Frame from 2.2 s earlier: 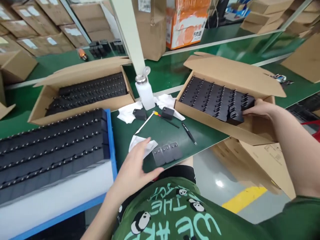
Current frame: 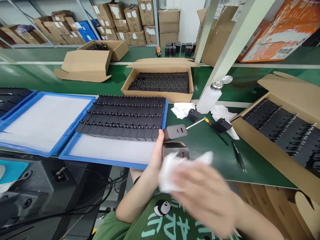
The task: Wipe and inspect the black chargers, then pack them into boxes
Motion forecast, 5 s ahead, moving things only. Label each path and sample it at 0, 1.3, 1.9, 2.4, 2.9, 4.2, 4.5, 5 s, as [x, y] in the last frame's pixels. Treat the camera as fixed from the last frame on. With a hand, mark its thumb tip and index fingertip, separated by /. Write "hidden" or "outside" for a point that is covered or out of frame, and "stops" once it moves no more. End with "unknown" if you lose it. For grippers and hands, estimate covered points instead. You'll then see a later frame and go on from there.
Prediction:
second bunch of three black chargers: [175, 148] [217, 158] [253, 166] [290, 163] outside outside outside outside
white wiping cloth: [179, 169] [212, 154] stops
left hand: [160, 128]/[181, 148] [198, 133]/[207, 142] [235, 132]/[259, 160] [313, 166]/[270, 141] outside/[292, 150] outside/[315, 158] outside/[312, 151] outside
right hand: [198, 189]/[178, 180] [221, 188]/[234, 174] [260, 196]/[261, 202] [286, 185]/[293, 181] [314, 197]/outside [316, 199]/[308, 190] outside outside

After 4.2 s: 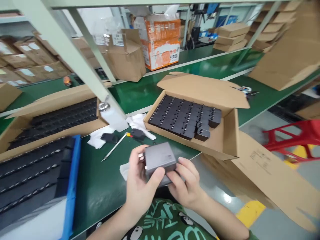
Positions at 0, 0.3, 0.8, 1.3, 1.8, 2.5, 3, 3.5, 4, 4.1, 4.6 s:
second bunch of three black chargers: [159, 163] [179, 146] [222, 127] [212, 128] [207, 128] hidden hidden hidden hidden hidden hidden
row of six black chargers: [30, 195] [30, 195] [30, 195] [30, 195] [30, 195] [30, 195] [42, 203] [36, 200] [34, 203] [27, 210] [94, 207]
left hand: [164, 164]/[151, 150] [183, 146]/[170, 136] [221, 126]/[219, 120] [204, 134]/[205, 126] [203, 132]/[204, 123] outside [42, 214]/[35, 197] [38, 220]/[22, 198] [41, 215]/[25, 199] [33, 216]/[14, 205] [99, 218]/[83, 207]
right hand: [175, 176]/[167, 173] [188, 164]/[182, 157] [225, 141]/[237, 114] [213, 130]/[215, 126] [207, 131]/[211, 125] [61, 219]/[53, 187] [39, 214]/[39, 196] [38, 219]/[39, 190] [31, 223]/[35, 196] [24, 226]/[26, 199] [105, 206]/[106, 188]

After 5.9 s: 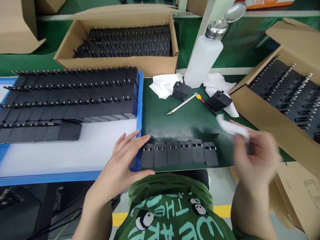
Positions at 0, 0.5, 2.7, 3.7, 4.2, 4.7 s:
white wiping cloth: [233, 128] [216, 150] [191, 141] [190, 126] stops
black tweezers: [238, 138] [238, 138] [238, 138] hidden [228, 133] [229, 135]
left hand: [153, 168]/[150, 140] [154, 163]/[153, 142] [199, 182]/[207, 175] [201, 173]/[205, 164] [201, 172]/[205, 163] [196, 167]/[205, 165]
right hand: [233, 137]/[233, 132] [212, 176]/[207, 152] [197, 135]/[196, 135] unknown

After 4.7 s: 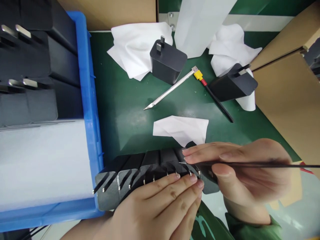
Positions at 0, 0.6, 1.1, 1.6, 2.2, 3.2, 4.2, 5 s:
white wiping cloth: [182, 129] [182, 129] [182, 129] [182, 129] [177, 134] hidden outside hidden
black tweezers: [253, 165] [252, 165] [272, 158] [216, 135] hidden [222, 138] stops
white dispenser bottle with metal cap: [201, 24] [201, 24] [201, 24] [201, 24] [201, 24] outside hidden hidden
left hand: [188, 209]/[200, 194] [187, 212]/[199, 193] [189, 214]/[202, 197] [196, 209]/[203, 195] [194, 230]/[201, 203] outside unknown

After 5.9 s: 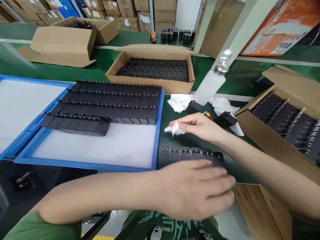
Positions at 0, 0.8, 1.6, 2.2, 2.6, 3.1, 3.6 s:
white wiping cloth: [174, 129] [169, 145] [203, 144] [217, 146] [199, 147] [209, 148] hidden
left hand: [218, 200]/[228, 190] [194, 184]/[218, 175] [191, 191]/[217, 175] [194, 189]/[218, 177] [193, 187]/[217, 175] [197, 187]/[217, 173] [171, 166]/[176, 132]
right hand: [176, 127]/[172, 125] [180, 148]/[167, 148] [209, 139]/[202, 146] [216, 141]/[218, 147] [199, 144]/[201, 148] [209, 145]/[213, 146] unknown

